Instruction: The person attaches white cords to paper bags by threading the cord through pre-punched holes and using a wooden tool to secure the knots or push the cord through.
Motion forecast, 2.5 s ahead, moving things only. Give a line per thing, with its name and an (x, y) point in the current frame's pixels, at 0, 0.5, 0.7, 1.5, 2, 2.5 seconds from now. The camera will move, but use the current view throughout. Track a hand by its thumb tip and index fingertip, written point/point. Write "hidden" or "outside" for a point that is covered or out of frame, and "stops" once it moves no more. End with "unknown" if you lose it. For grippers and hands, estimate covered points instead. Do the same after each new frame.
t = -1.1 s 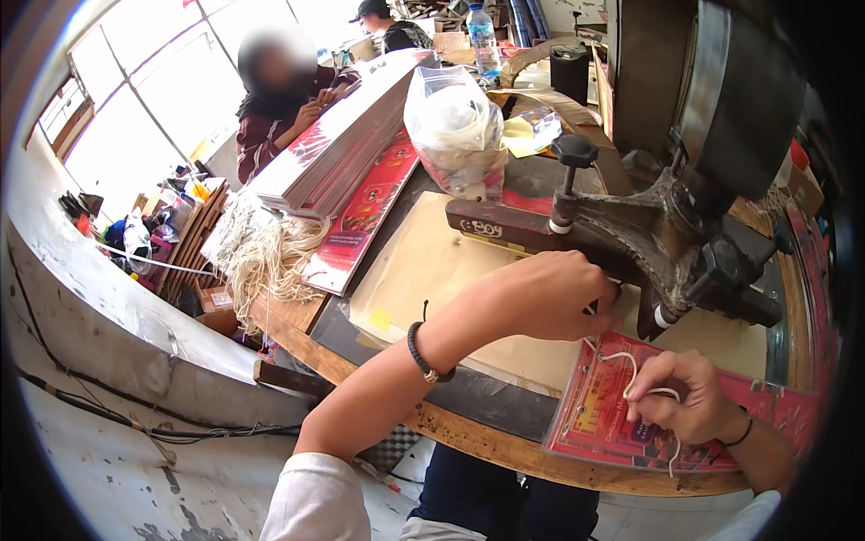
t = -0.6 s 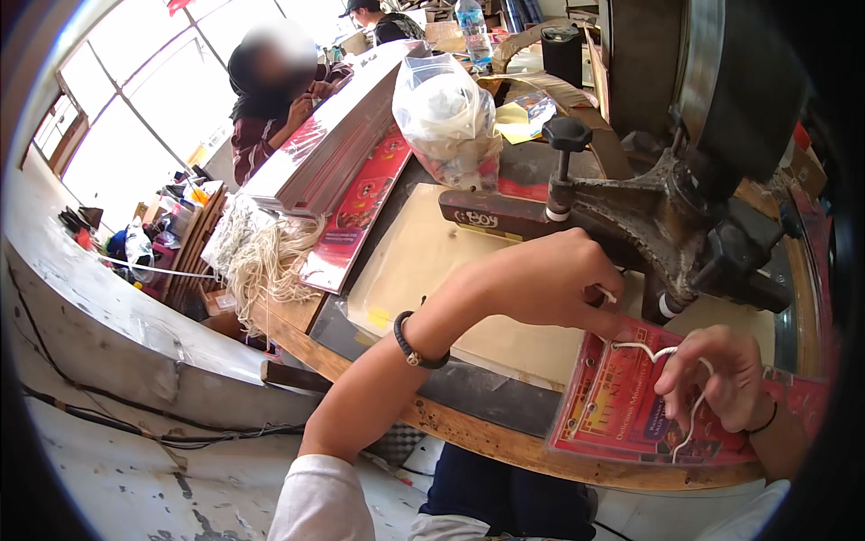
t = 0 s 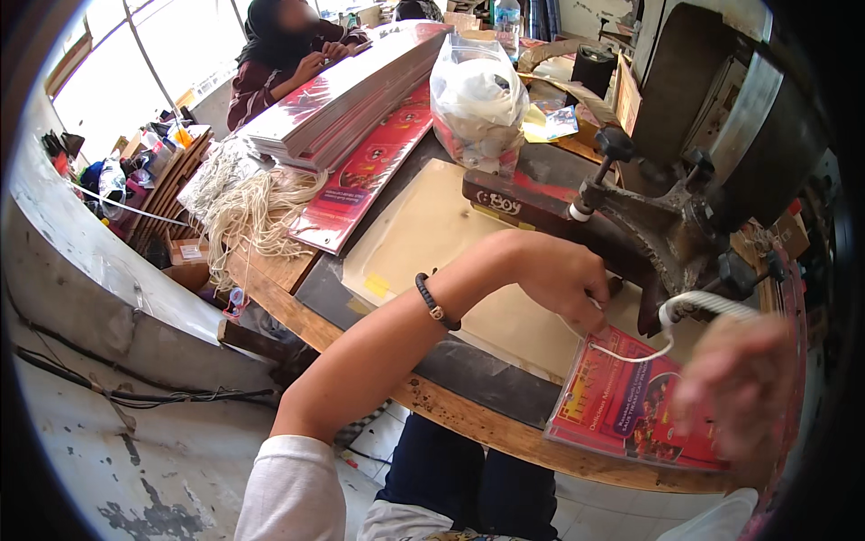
white cord: (672, 308) (628, 314) (659, 328) (653, 331) (664, 347) (657, 346)
white cord: (574, 325) (562, 325) (562, 319) (519, 304) (516, 302) (519, 290)
left hand: (608, 337)/(580, 323) (586, 321)/(565, 316) (584, 323)/(566, 319) (564, 322)/(530, 305) (568, 323)/(535, 304) (555, 331)/(526, 315)
right hand: (736, 412)/(716, 380) (587, 395)/(568, 352) (585, 388)/(580, 349) (560, 399)/(547, 377) (562, 406)/(552, 371) (557, 405)/(549, 382)

